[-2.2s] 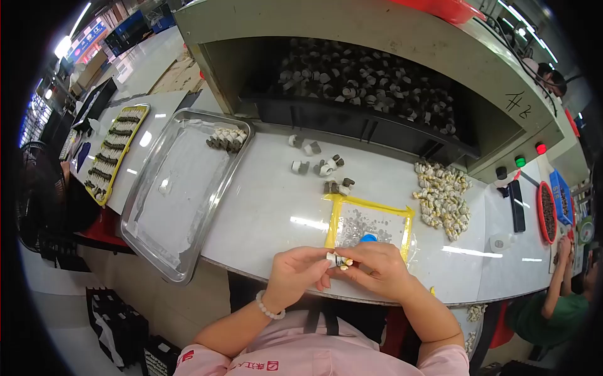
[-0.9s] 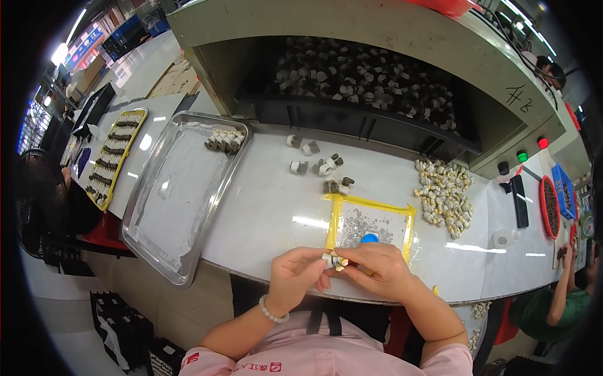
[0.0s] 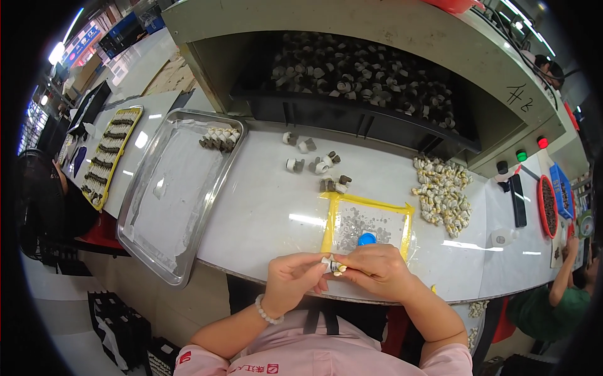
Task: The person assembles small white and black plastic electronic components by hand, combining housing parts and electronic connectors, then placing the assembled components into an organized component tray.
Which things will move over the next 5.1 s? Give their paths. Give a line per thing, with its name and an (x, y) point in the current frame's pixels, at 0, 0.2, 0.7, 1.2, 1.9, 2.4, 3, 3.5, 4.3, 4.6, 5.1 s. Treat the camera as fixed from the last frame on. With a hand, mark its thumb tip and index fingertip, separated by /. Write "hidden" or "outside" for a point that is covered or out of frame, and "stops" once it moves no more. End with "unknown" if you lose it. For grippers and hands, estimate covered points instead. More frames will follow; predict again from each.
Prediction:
assembled white, black and gold piece: (332, 266) (332, 266) (332, 262) (318, 267) (200, 136) (199, 138) hidden hidden hidden hidden hidden
white and black housing: (295, 165) (295, 165) (295, 165) (295, 165) (295, 165) (295, 165) (291, 175) (313, 244) (329, 261) (329, 263) (334, 261)
left hand: (320, 268)/(327, 257) (319, 266)/(327, 257) (317, 258)/(328, 251) (301, 270)/(309, 256) (200, 142)/(198, 134) (199, 148)/(200, 129) (291, 183)/(297, 171) (310, 244)/(312, 227) (319, 261)/(335, 247) (317, 260)/(330, 250) (321, 264)/(330, 248)
right hand: (341, 276)/(331, 254) (340, 276)/(330, 256) (341, 270)/(331, 253) (348, 270)/(341, 253) (349, 262)/(344, 248) (350, 259)/(343, 248) (459, 220)/(463, 210) (437, 227)/(434, 210) (391, 257)/(396, 251) (398, 255)/(392, 241) (386, 256)/(384, 241)

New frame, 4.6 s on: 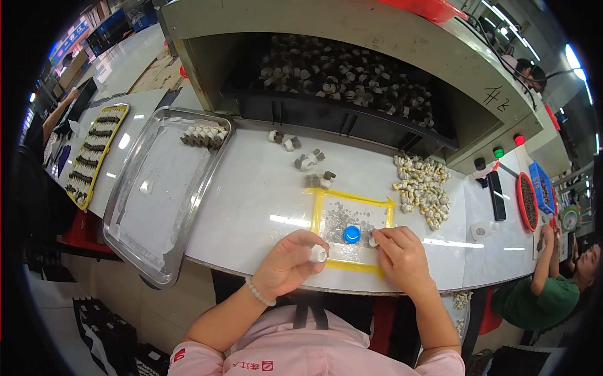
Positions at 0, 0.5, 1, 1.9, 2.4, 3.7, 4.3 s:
white and black housing: (318, 254) (322, 252) (325, 253) (334, 252) (336, 258) (242, 224) (242, 224)
white and black housing: (313, 180) (313, 180) (313, 180) hidden hidden hidden (302, 211)
white and gold connector: (374, 240) (367, 240) (354, 233) (355, 248) (347, 258) (251, 210) (251, 210)
white and gold connector: hidden hidden hidden hidden hidden (378, 231) (354, 234)
left hand: (305, 252)/(317, 242) (309, 256)/(317, 240) (311, 254)/(320, 242) (324, 257)/(329, 242) (327, 263)/(332, 251) (318, 194)/(314, 178) (304, 218)/(301, 201)
right hand: (381, 248)/(376, 233) (370, 248)/(368, 234) (364, 243)/(358, 233) (358, 258)/(355, 239) (350, 267)/(345, 251) (384, 237)/(383, 226) (360, 239)/(356, 232)

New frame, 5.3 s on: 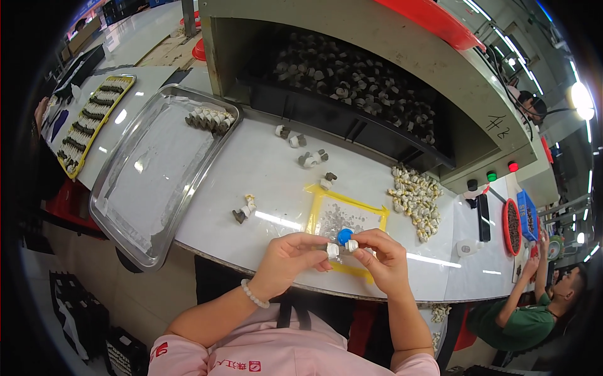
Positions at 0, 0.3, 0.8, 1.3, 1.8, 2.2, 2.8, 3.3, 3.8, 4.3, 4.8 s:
white and black housing: (331, 251) (331, 251) (329, 256) (264, 231) (261, 218) stops
white and black housing: (328, 180) (328, 180) (328, 180) (328, 180) (328, 193) (328, 205) (315, 257) (319, 250) (316, 253) (324, 248) (328, 250)
white and gold connector: (351, 245) (345, 250) (337, 255) (274, 222) (267, 204) stops
white and gold connector: hidden hidden hidden (400, 206) (385, 212) (369, 241) (369, 237) (368, 234) (350, 237) (348, 237) (353, 243)
left hand: (320, 256)/(326, 241) (320, 256)/(327, 243) (320, 260)/(326, 248) (272, 244)/(273, 234) (338, 197)/(336, 174) (330, 214)/(337, 200) (308, 251)/(312, 246) (316, 260)/(320, 241) (306, 246)/(321, 248) (316, 250)/(323, 239) (320, 256)/(324, 242)
right hand: (353, 253)/(352, 238) (348, 258)/(346, 242) (340, 263)/(337, 248) (397, 216)/(400, 206) (386, 225)/(384, 210) (372, 246)/(374, 236) (372, 245)/(372, 233) (367, 243)/(369, 229) (354, 245)/(353, 233) (353, 247)/(351, 235) (355, 251)/(353, 236)

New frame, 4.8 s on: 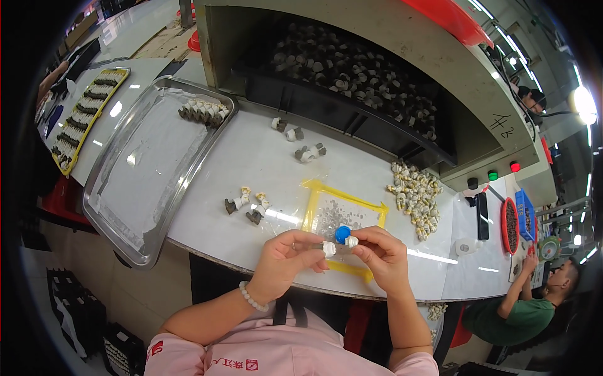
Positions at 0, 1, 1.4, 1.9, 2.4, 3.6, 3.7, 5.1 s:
white and black housing: (326, 248) (323, 259) (280, 233) (272, 221) (265, 222) hidden hidden hidden
white and gold connector: (351, 242) (337, 259) (292, 229) (272, 206) (270, 207) hidden hidden hidden
translucent glue bottle: (465, 246) (465, 246) (465, 246) (465, 246) (465, 246) (465, 246) (465, 246) (437, 247)
left hand: (317, 254)/(321, 240) (319, 265)/(322, 250) (236, 216)/(238, 194) (255, 223)/(253, 199) (268, 230)/(259, 207) (180, 110)/(173, 102) (183, 111)/(175, 104) (288, 234)/(282, 206)
right hand: (353, 250)/(351, 234) (338, 267)/(334, 253) (302, 236)/(294, 224) (287, 223)/(282, 215) (283, 223)/(284, 215) (384, 255)/(385, 248) (385, 254)/(384, 248) (433, 245)/(433, 235)

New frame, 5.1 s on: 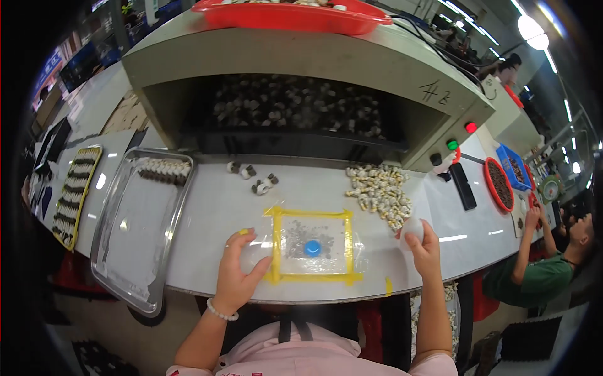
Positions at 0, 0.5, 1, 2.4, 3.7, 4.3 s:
white and black housing: (259, 188) (259, 188) (259, 188) (259, 188) (274, 233) (286, 266)
white and gold connector: hidden hidden hidden hidden (362, 220) (330, 252)
translucent glue bottle: (412, 232) (343, 253) (343, 252) (447, 212) stops
left hand: (262, 260)/(249, 238) (254, 254)/(250, 242) (252, 253)/(251, 244) (246, 250)/(244, 245) (275, 238)/(277, 230) (276, 263)/(284, 253)
right hand: (406, 232)/(406, 221) (343, 263)/(352, 249) (344, 262)/(357, 249) (450, 217)/(463, 210) (361, 228)/(363, 212) (336, 258)/(338, 248)

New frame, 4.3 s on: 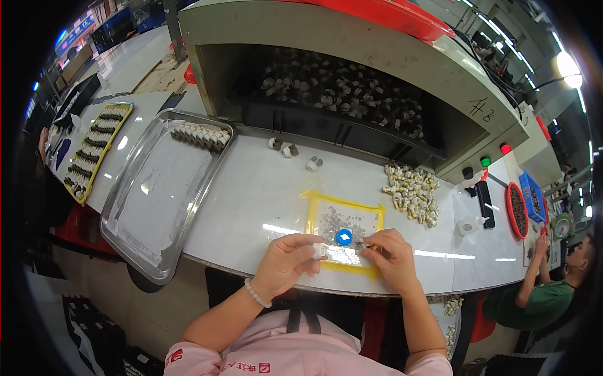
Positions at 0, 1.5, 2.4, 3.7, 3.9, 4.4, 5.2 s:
white and black housing: (318, 251) (326, 249) (330, 251) hidden hidden (247, 218) (247, 218)
white and black housing: (314, 164) (314, 164) (314, 164) (314, 164) (314, 186) (314, 245) (327, 248)
white and gold connector: (360, 245) (347, 235) (340, 247) hidden hidden (256, 208) (256, 208)
white and gold connector: hidden hidden hidden (399, 218) (369, 240) (372, 238) (347, 237)
left hand: (309, 246)/(318, 238) (312, 248)/(318, 237) (322, 254)/(326, 242) (322, 178)/(317, 158) (316, 169)/(316, 158) (316, 236)/(318, 231) (316, 248)/(321, 239)
right hand: (365, 252)/(369, 242) (352, 243)/(350, 233) (345, 254)/(340, 239) (409, 220)/(410, 211) (375, 244)/(371, 235) (372, 248)/(374, 234) (352, 244)/(351, 234)

